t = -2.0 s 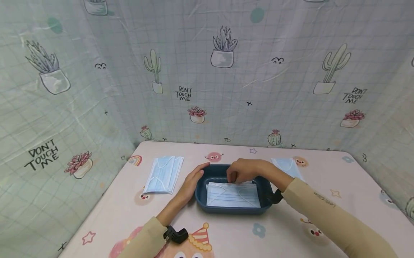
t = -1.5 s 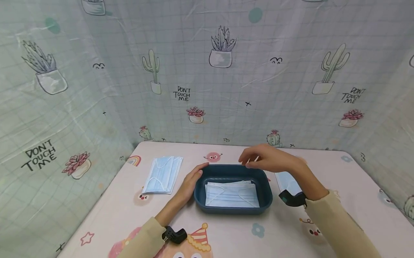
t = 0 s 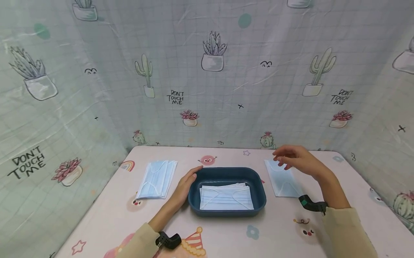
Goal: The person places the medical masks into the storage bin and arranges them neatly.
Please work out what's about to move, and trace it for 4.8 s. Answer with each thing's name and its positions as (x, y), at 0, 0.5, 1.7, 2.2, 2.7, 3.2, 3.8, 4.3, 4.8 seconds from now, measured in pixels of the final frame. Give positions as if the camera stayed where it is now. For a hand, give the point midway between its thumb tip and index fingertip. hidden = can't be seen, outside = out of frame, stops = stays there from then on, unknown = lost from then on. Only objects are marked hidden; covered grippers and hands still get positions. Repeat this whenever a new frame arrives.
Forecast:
right hand: (275, 157) (279, 158) (287, 168) (289, 171) (289, 172) (288, 172) (287, 173) (285, 173) (283, 170)

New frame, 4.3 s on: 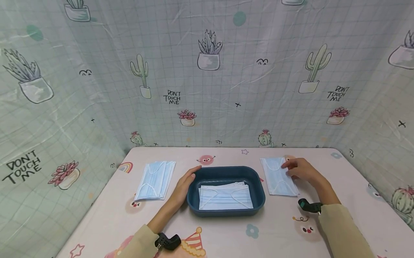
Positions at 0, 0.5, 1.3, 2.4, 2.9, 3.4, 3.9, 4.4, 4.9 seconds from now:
right hand: (283, 171) (282, 168) (280, 170) (279, 170) (279, 165) (279, 160) stops

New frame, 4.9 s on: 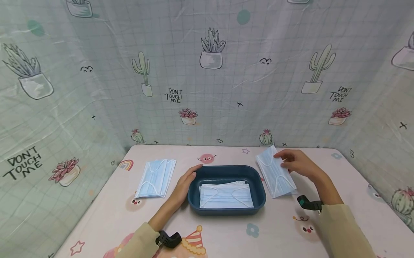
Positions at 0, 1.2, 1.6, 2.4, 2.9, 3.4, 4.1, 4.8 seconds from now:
light blue medical mask: (276, 173) (274, 174) (274, 172) (274, 171) (273, 167) (271, 166) (265, 164) (252, 166)
right hand: (277, 161) (274, 162) (275, 159) (274, 158) (275, 155) (273, 154) (268, 153) (256, 154)

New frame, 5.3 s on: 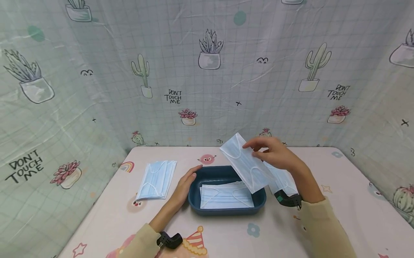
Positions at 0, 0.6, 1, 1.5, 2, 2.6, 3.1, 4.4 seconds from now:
light blue medical mask: (245, 163) (245, 164) (244, 166) (241, 170) (240, 172) (239, 175) (239, 175) (239, 178)
right hand: (248, 151) (246, 152) (244, 154) (239, 160) (238, 161) (236, 162) stops

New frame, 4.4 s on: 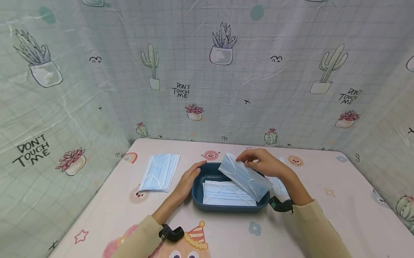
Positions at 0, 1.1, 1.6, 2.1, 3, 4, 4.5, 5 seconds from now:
light blue medical mask: (245, 177) (238, 176) (232, 177) (230, 187) (231, 192) stops
right hand: (240, 163) (235, 165) (227, 169) (226, 179) (227, 183) (223, 186) (221, 187) (223, 178)

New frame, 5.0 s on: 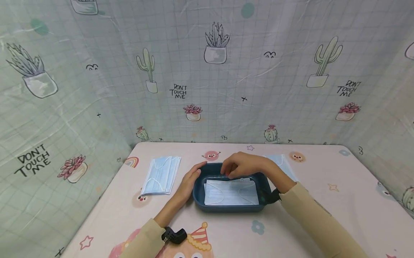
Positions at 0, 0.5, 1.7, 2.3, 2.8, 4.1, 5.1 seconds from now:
right hand: (224, 177) (238, 170) (257, 162) (266, 159) (277, 156) (286, 165) (285, 164)

